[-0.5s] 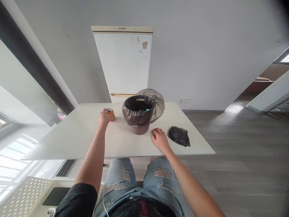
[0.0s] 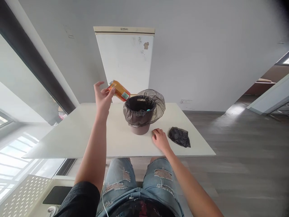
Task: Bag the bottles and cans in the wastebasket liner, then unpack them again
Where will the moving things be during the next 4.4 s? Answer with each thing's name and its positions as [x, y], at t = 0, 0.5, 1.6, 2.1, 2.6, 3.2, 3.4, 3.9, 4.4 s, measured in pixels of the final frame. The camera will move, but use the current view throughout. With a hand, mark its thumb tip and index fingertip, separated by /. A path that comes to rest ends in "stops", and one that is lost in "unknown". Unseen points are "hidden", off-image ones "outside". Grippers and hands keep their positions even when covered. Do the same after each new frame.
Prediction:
orange soda can: [120, 91] [132, 105] hidden hidden hidden hidden hidden hidden hidden
translucent black trash bag: [143, 110] [143, 110] [143, 110] [143, 110] [143, 110] [136, 103] [132, 101] [137, 108] [135, 103]
left hand: [115, 89]/[106, 84] [133, 104]/[127, 96] [121, 126]/[123, 127] [121, 122]/[124, 126] [121, 113]/[121, 118] [110, 99]/[109, 104] [99, 90]/[101, 94] [122, 117]/[120, 115] [104, 95]/[104, 100]
right hand: [155, 135]/[152, 133] [155, 135]/[152, 133] [155, 135]/[152, 133] [155, 135]/[152, 132] [155, 135]/[152, 133] [155, 135]/[152, 132] [155, 135]/[152, 132] [156, 117]/[152, 121] [161, 103]/[163, 105]

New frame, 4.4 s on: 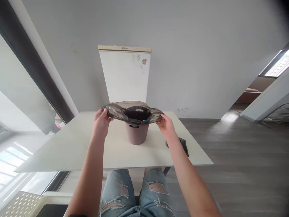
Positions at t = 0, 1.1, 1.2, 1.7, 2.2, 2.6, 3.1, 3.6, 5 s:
translucent black trash bag: [135, 113] [138, 110] [138, 110] [139, 112] [141, 116] [140, 114] [140, 113] [139, 115] [139, 115]
left hand: [106, 107]/[107, 110] [116, 97]/[120, 99] [117, 97]/[119, 101] [136, 104]/[134, 106] [142, 108]/[143, 108] [137, 105]/[138, 103] [136, 104]/[137, 105] [137, 106]/[136, 109] [134, 107]/[136, 104]
right hand: [159, 113]/[161, 114] [161, 104]/[158, 104] [163, 102]/[160, 105] [145, 105]/[144, 103] [137, 103]/[143, 103] [138, 110]/[142, 106] [144, 111]/[140, 107] [138, 112]/[136, 110] [135, 112]/[137, 112]

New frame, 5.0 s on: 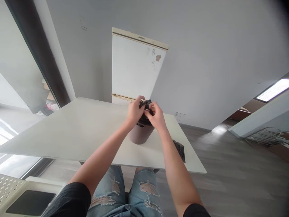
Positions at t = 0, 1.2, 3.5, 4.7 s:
translucent black trash bag: [145, 113] [144, 115] hidden [182, 148]
black trash bag: [179, 151] [179, 151] [179, 151] [189, 174]
left hand: [144, 105]/[147, 102] [134, 104]/[136, 106] [118, 133]/[119, 131] [147, 151]/[145, 151]
right hand: [145, 110]/[147, 110] [154, 118]/[160, 121] unknown

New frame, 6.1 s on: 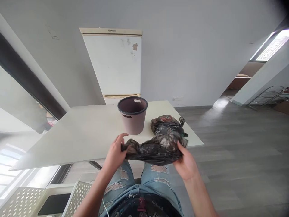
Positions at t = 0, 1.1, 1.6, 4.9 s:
black trash bag: [155, 149] [148, 155] [151, 161] [142, 111]
left hand: [128, 144]/[130, 138] [143, 153]/[143, 143] [142, 147]/[143, 150] [126, 117]/[130, 111]
right hand: [175, 140]/[172, 137] [168, 154]/[169, 146] [168, 159]/[170, 150] [139, 99]/[136, 101]

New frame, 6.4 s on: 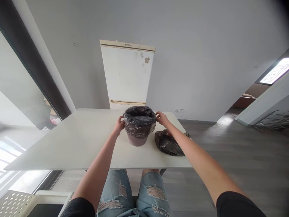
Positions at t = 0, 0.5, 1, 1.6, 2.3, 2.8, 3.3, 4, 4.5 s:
translucent black trash bag: [169, 143] [169, 143] [169, 143] [169, 143] [157, 141] [136, 123] [135, 119] stops
mauve plastic wastebasket: [138, 130] [138, 129] [152, 119] [164, 118] stops
black trash bag: [140, 122] [138, 124] [152, 112] [167, 113] stops
left hand: [127, 122]/[126, 119] [124, 129]/[127, 129] [120, 140]/[121, 139] [120, 140]/[121, 139] [119, 140]/[121, 138] [123, 135]/[124, 134] [130, 128]/[131, 128] [129, 126]/[128, 128] [128, 125]/[127, 126]
right hand: [156, 118]/[156, 116] [146, 129]/[142, 123] [157, 116]/[155, 113] [179, 118]/[177, 113] [166, 147]/[163, 145] [134, 132]/[135, 132] [136, 128]/[136, 130] [143, 122]/[144, 128] [136, 128]/[137, 125]

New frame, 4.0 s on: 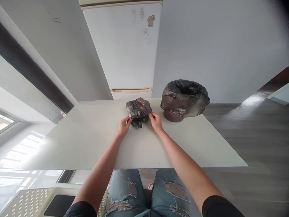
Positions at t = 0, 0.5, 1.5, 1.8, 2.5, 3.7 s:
translucent black trash bag: [139, 112] [138, 112] [138, 112] [137, 113] [134, 116] [136, 119]
left hand: [132, 118]/[132, 121] [131, 118]/[130, 118] [134, 120]/[133, 122] [125, 115]/[126, 115] [114, 113]/[121, 112] [123, 114]/[125, 117]
right hand: [149, 112]/[151, 119] [141, 120]/[143, 116] [146, 120]/[146, 110] [152, 114]/[153, 110] [143, 119]/[143, 118] [146, 117]/[146, 117]

